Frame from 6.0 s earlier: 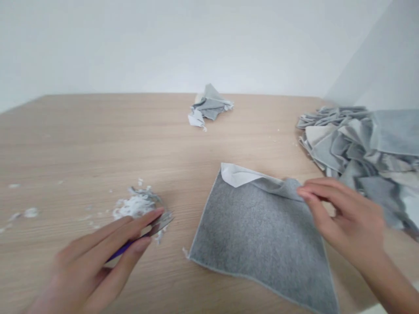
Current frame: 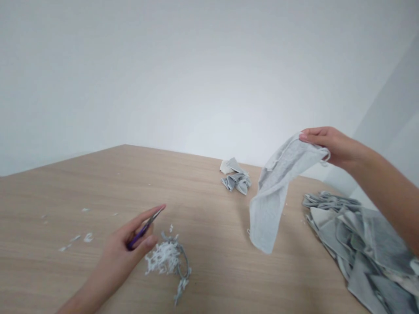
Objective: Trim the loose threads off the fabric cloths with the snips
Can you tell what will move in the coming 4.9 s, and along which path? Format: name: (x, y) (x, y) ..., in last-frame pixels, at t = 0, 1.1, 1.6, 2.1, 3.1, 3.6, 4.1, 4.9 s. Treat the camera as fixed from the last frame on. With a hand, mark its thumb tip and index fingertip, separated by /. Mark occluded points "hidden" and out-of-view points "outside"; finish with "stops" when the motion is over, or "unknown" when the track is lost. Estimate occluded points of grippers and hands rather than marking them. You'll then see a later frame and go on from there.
purple thread snips: (144, 229) (248, 240) (235, 252) (266, 252) (245, 174) (269, 162) (235, 221) (206, 214)
light gray hemmed cloth: (278, 183) (313, 249) (307, 246) (300, 235) (309, 241) (366, 300) (245, 269) (236, 290)
left hand: (159, 230)/(161, 208) (272, 265)/(261, 251) (253, 242)/(254, 242) (273, 245)/(277, 231) (266, 180)/(249, 194) (294, 173)/(275, 186) (246, 223)/(242, 219) (215, 212)/(215, 215)
right hand: (298, 139)/(297, 142) (324, 192)/(316, 197) (312, 187)/(306, 190) (310, 187)/(307, 189) (386, 214)/(376, 214) (416, 197)/(396, 194) (281, 230)/(278, 227) (259, 268)/(254, 252)

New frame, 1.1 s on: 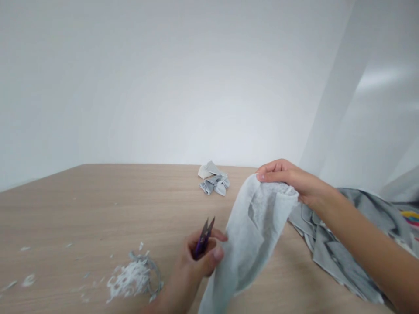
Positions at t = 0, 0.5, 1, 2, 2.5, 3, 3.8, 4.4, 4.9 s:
purple thread snips: (204, 238) (184, 251) (223, 246) (181, 176) (205, 161) (207, 224) (178, 223) (211, 237) (206, 206)
light gray hemmed cloth: (252, 231) (249, 230) (250, 222) (244, 225) (277, 262) (220, 269) (212, 293) (216, 280) (221, 264)
left hand: (222, 255)/(220, 246) (201, 238)/(205, 238) (232, 237)/(232, 223) (200, 177)/(189, 193) (226, 168)/(216, 182) (218, 223)/(215, 220) (187, 219)/(189, 222) (213, 242)/(214, 237) (212, 215)/(210, 213)
right hand: (256, 180)/(257, 186) (251, 178)/(252, 181) (249, 178)/(250, 180) (300, 190)/(299, 191) (314, 172)/(308, 173) (251, 223)/(249, 221) (235, 264)/(231, 250) stops

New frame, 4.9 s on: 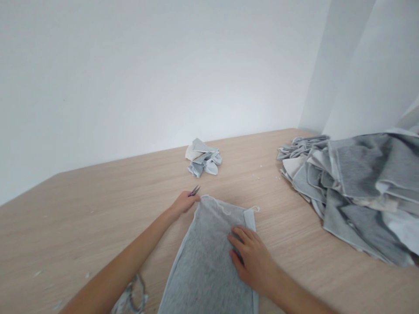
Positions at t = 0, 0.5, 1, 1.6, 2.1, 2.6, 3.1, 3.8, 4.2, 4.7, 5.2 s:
purple thread snips: (194, 192) (197, 201) (191, 204) (204, 189) (206, 193) (212, 194) (214, 195) (191, 190) (70, 281) outside outside
light gray hemmed cloth: (213, 260) (212, 261) (203, 254) (198, 240) stops
white loose thread: (219, 206) (219, 206) (214, 201) (220, 188) (221, 187) (222, 187) (222, 187) (223, 182) (173, 216) (88, 306) hidden
left hand: (203, 200)/(201, 198) (204, 204)/(202, 203) (198, 206)/(197, 210) (212, 189)/(209, 191) (213, 192)/(215, 193) (215, 196)/(216, 193) (216, 196)/(218, 197) (195, 192)/(195, 193) (77, 282)/(97, 264) outside outside/(63, 297)
right hand: (234, 252)/(226, 239) (237, 242)/(229, 236) (217, 206)/(217, 207) (222, 183)/(226, 193) (222, 181)/(223, 187) (222, 181)/(223, 186) (222, 182)/(223, 187) (222, 177)/(224, 182) (167, 215)/(173, 216) (91, 309)/(89, 305) (212, 199)/(214, 193)

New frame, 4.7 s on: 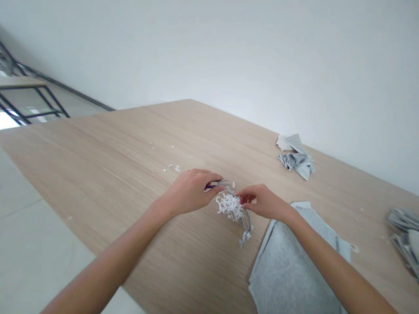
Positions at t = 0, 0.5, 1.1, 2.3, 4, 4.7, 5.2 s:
purple thread snips: (216, 184) (224, 187) (353, 227) (365, 237) (385, 254) (389, 257) (347, 236)
white loose thread: (355, 249) (355, 249) (354, 242) (399, 252) (414, 256) outside outside
left hand: (222, 186)/(219, 188) (235, 191)/(236, 184) (367, 237)/(355, 229) (387, 250)/(382, 252) (400, 262)/(391, 259) (393, 258)/(383, 261) (357, 244)/(353, 240)
right hand: (242, 203)/(237, 199) (349, 206)/(343, 201) (355, 244)/(350, 242) (411, 254)/(403, 250) outside/(418, 254) outside outside

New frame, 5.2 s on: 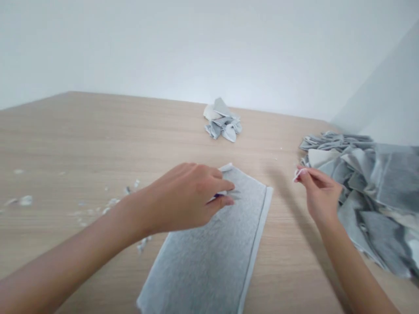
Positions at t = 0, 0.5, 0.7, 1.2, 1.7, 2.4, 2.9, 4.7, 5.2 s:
purple thread snips: (223, 194) (70, 264) outside outside outside hidden outside hidden hidden
white loose thread: (299, 174) (142, 193) (104, 215) hidden hidden hidden hidden hidden hidden
right hand: (298, 171)/(295, 172) (145, 188)/(146, 194) (119, 213)/(109, 224) (187, 247)/(175, 246) outside outside outside unknown

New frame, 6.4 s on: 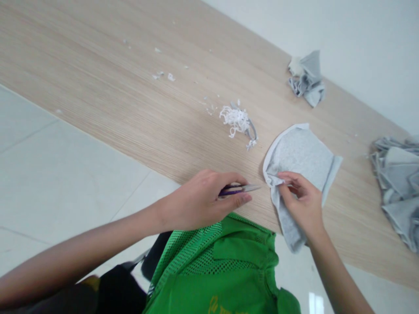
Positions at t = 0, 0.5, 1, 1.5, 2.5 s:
purple thread snips: (236, 189) (261, 174) (253, 166) (256, 169) (273, 168)
left hand: (251, 197)/(250, 189) (262, 179)/(258, 182) (269, 175)/(263, 178) (273, 175)/(270, 179) (284, 174)/(289, 165)
right hand: (280, 184)/(277, 176) (277, 189)/(272, 186) (270, 196)/(265, 194) (272, 180)/(270, 175) (278, 176)/(278, 174)

